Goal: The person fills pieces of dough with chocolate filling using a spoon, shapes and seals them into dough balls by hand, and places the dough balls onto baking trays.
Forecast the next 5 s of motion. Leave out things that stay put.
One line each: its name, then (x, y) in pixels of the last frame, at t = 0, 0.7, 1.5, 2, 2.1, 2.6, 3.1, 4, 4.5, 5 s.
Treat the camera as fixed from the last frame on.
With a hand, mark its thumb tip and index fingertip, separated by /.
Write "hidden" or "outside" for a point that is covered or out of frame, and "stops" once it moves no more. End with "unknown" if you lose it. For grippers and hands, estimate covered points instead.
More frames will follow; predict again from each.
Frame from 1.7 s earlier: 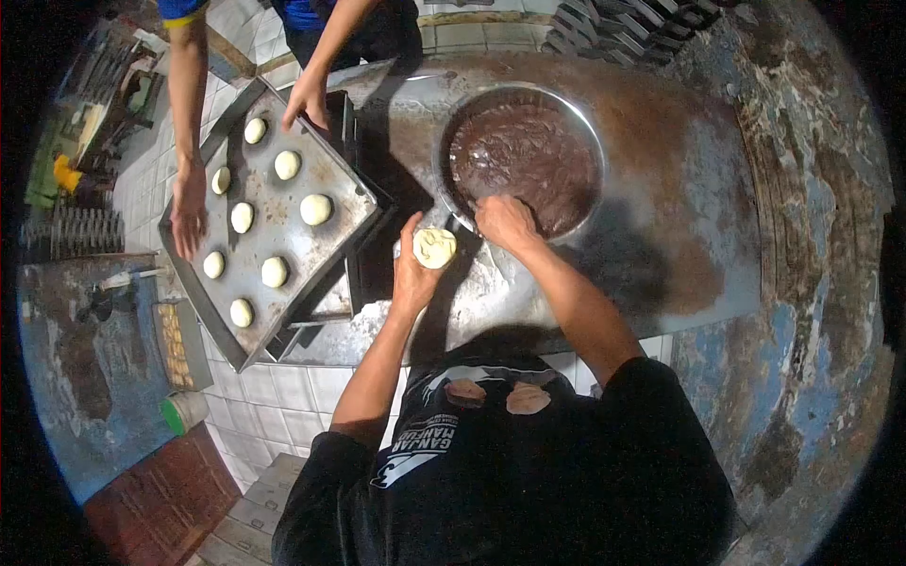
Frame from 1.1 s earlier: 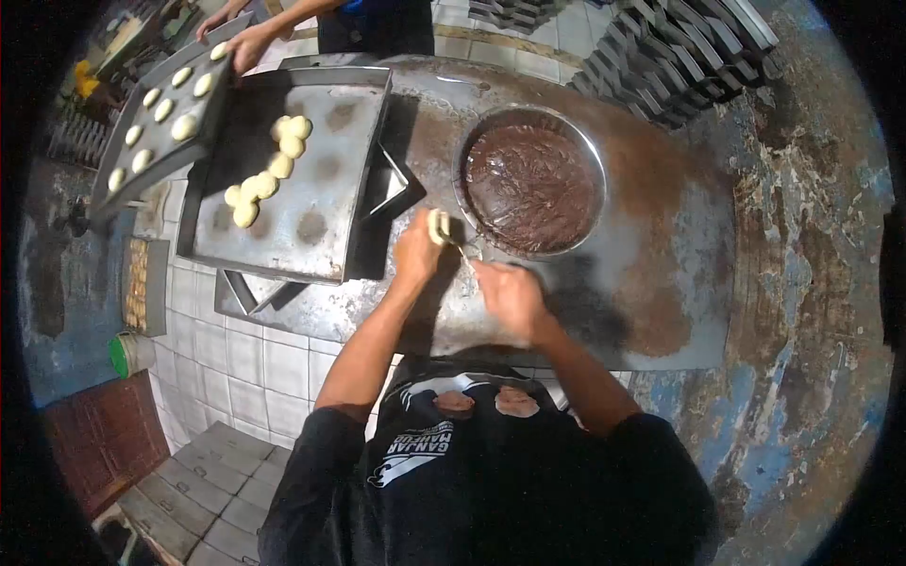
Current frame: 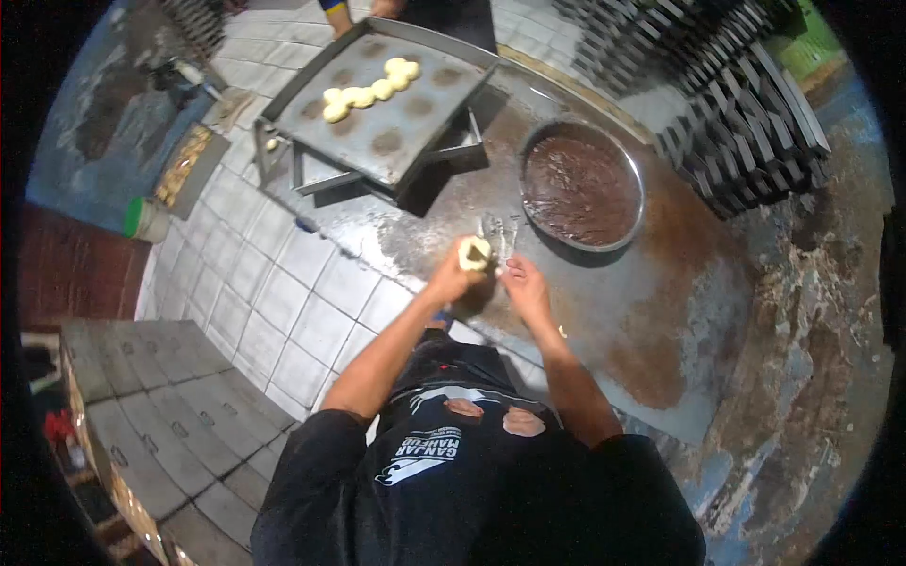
metal spoon: (510, 243) (501, 268) (501, 268) (501, 268) (501, 268) hidden hidden hidden (501, 264) (513, 225)
pale dough ball: (474, 253) (399, 361) (306, 365) (300, 271) (302, 251) (377, 142) stops
pale dough ball: hidden hidden hidden hidden hidden hidden (331, 106) (424, 278) (426, 288) (489, 158)
left hand: (487, 276)/(479, 243) (410, 366)/(413, 338) (319, 359)/(333, 341) (282, 239)/(313, 230) (290, 230)/(310, 214) (257, 160)/(266, 149) (251, 128)/(259, 119) (419, 236)/(435, 252) (440, 307)/(441, 269) (501, 172)/(499, 147)
right hand: (505, 272)/(512, 256) (417, 368)/(429, 340) (299, 382)/(289, 355) (298, 249)/(294, 259) (303, 223)/(290, 233) (363, 143)/(372, 123) (328, 110)/(344, 109) (426, 279)/(428, 266) (508, 283)/(514, 279) (542, 183)/(539, 192)

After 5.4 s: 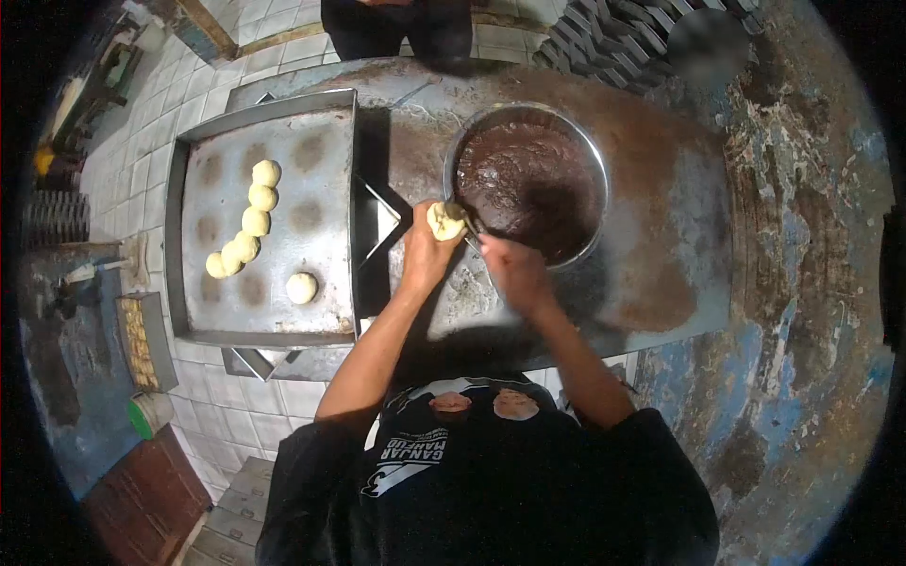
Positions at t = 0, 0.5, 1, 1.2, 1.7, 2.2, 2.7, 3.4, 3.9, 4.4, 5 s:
metal spoon: (474, 233) (497, 264) (486, 286) (486, 286) (486, 286) (486, 286) (486, 286) (486, 286) (486, 286) (486, 286) (491, 214)
pale dough ball: (444, 221) (464, 302) (498, 376) (504, 405) (443, 445) (317, 385) (259, 344) (203, 295) stops
pale dough ball: (217, 265) (217, 265) (217, 265) (217, 265) (217, 265) (217, 265) (217, 265) (174, 332) (426, 408) (465, 420) (429, 289)
left hand: (465, 229)/(440, 205) (491, 340)/(477, 305) (531, 406)/(525, 389) (537, 444)/(524, 411) (481, 476)/(475, 443) (266, 410)/(289, 379) (205, 426)/(200, 412) (189, 400)/(183, 379) (401, 415)/(417, 419) (480, 420)/(481, 407) (456, 302)/(442, 273)
right hand: (484, 251)/(483, 232) (498, 313)/(502, 292) (536, 412)/(540, 395) (537, 427)/(530, 415) (470, 484)/(454, 469) (278, 421)/(277, 419) (194, 320)/(181, 299) (173, 354)/(159, 342) (428, 442)/(426, 427) (475, 427)/(472, 420) (508, 239)/(506, 240)

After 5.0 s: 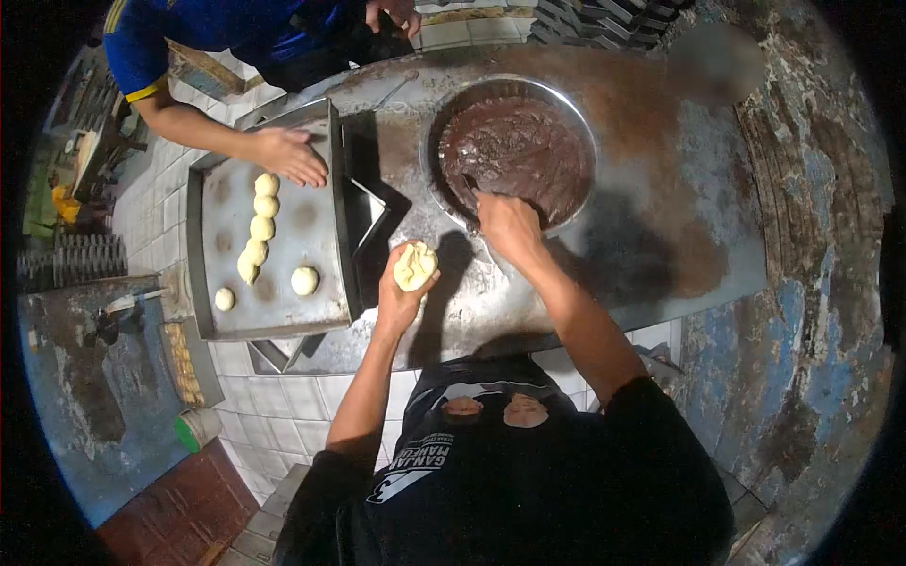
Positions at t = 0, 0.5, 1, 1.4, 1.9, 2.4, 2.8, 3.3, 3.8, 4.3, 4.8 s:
metal spoon: (474, 188) (450, 198) (493, 267) (504, 253) stops
pale dough ball: (413, 266) (418, 206) (460, 292) (485, 371) (481, 433) (402, 452) (312, 386) (301, 291) (300, 216) stops
pale dough ball: (266, 207) (266, 207) (266, 207) (266, 207) (266, 207) (266, 207) (266, 207) (266, 207) (262, 201) (351, 341) (495, 385)
left hand: (437, 274)/(420, 247) (437, 207)/(412, 190) (480, 320)/(457, 283) (517, 403)/(500, 376) (513, 449)/(502, 418) (406, 448)/(416, 430) (270, 383)/(287, 354) (222, 361)/(216, 341) (269, 257)/(251, 231) (331, 331)/(351, 327) (474, 389)/(461, 368)
right hand: (483, 205)/(485, 208) (466, 213)/(458, 204) (499, 298)/(499, 274) (531, 400)/(526, 375) (501, 450)/(493, 449) (421, 477)/(397, 461) (276, 394)/(273, 395) (281, 228)/(281, 203) (252, 211)/(262, 199) (326, 369)/(323, 347) (504, 391)/(505, 375)

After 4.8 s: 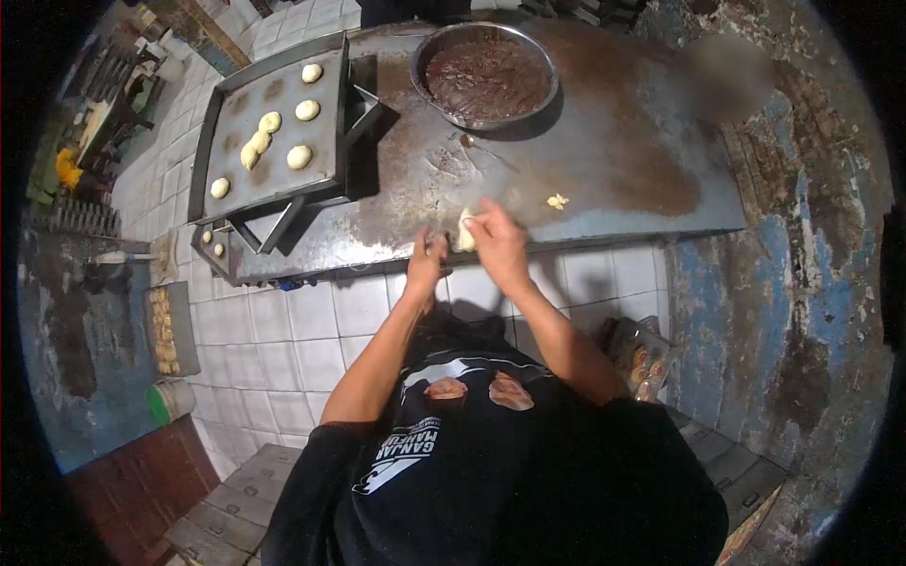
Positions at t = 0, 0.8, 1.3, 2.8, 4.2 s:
metal spoon: (481, 149) (452, 91) (433, 88) (479, 169) (479, 169)
pale dough ball: (466, 231) (401, 125) (413, 104) (398, 253) hidden
left hand: (444, 239)/(434, 232) (417, 118)/(408, 105) (422, 97)/(406, 83) (413, 243)/(422, 245) (244, 159)/(235, 140)
right hand: (473, 225)/(475, 211) (466, 94)/(465, 96) (447, 89)/(444, 90) (426, 237)/(419, 209) (263, 126)/(275, 115)

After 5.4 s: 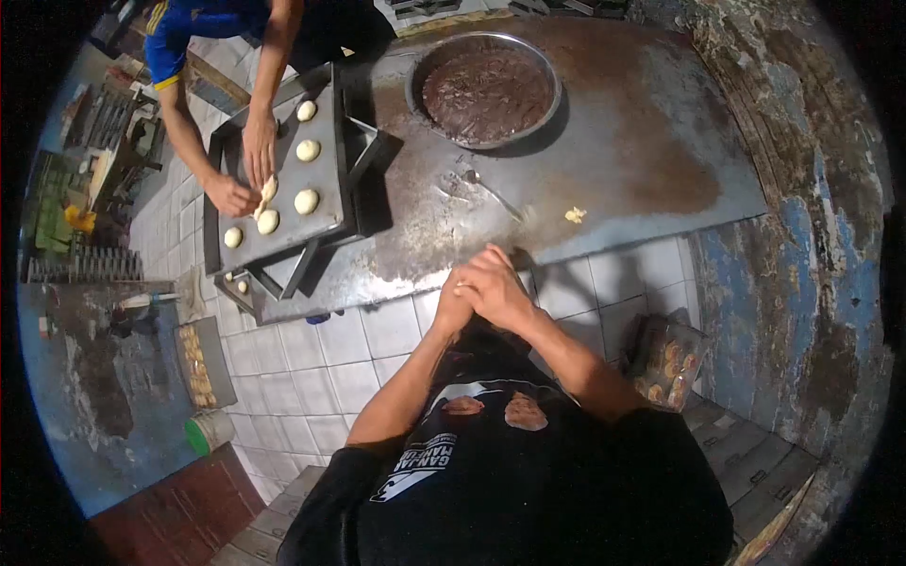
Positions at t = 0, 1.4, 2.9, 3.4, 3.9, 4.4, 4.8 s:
metal spoon: (488, 191) (465, 180) (481, 189) stops
pale dough ball: hidden (406, 148) (306, 259) (217, 200) (231, 191) stops
pale dough ball: (269, 188) (269, 188) (269, 188) (269, 188) (269, 188) (291, 210) (441, 237)
left hand: (477, 286)/(474, 267) (416, 154)/(405, 142) (281, 240)/(306, 220) (190, 257)/(195, 250) (202, 299)/(204, 291) (228, 233)/(233, 223) (404, 227)/(425, 245)
right hand: (465, 282)/(462, 272) (478, 190)/(473, 176) (292, 235)/(290, 243) (201, 203)/(212, 196) (208, 190)/(212, 177) (259, 217)/(260, 202) (430, 254)/(433, 240)

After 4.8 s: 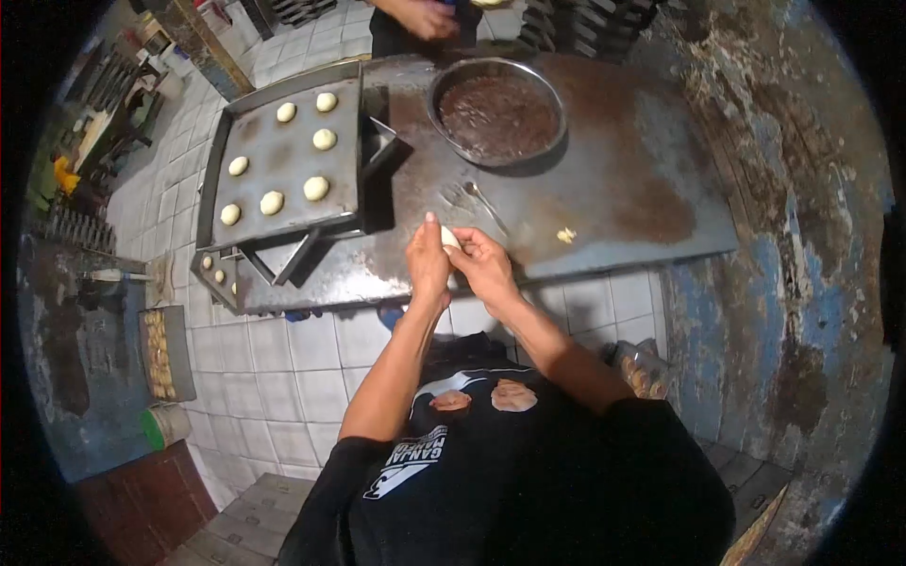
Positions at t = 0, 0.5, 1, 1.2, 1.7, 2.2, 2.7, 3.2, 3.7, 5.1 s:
metal spoon: (484, 204) (484, 204) (467, 133) (459, 146) (458, 165) (480, 205) (480, 205) (480, 205) (480, 205) hidden
pale dough ball: (449, 239) (454, 273) (420, 162) (419, 143) (445, 146) (485, 223) (494, 260) (404, 277) (269, 211) (263, 170)
square metal baking tray: (283, 156) (283, 156) (283, 156) (283, 156) (283, 156) (283, 156) (283, 156) (283, 156) (283, 156) (289, 177)
left hand: (429, 218)/(445, 238) (477, 268)/(477, 258) (438, 152)/(429, 133) (433, 131)/(421, 113) (440, 136)/(434, 124) (511, 232)/(493, 202) (521, 264)/(510, 245) (421, 271)/(407, 240) (236, 194)/(263, 181) (211, 244)/(217, 261)
right hand: (450, 246)/(452, 235) (475, 232)/(473, 234) (477, 130)/(477, 130) (460, 124)/(459, 123) (473, 163)/(470, 153) (513, 225)/(499, 208) (521, 253)/(512, 247) (414, 269)/(397, 248) (245, 203)/(253, 206) (346, 188)/(362, 179)

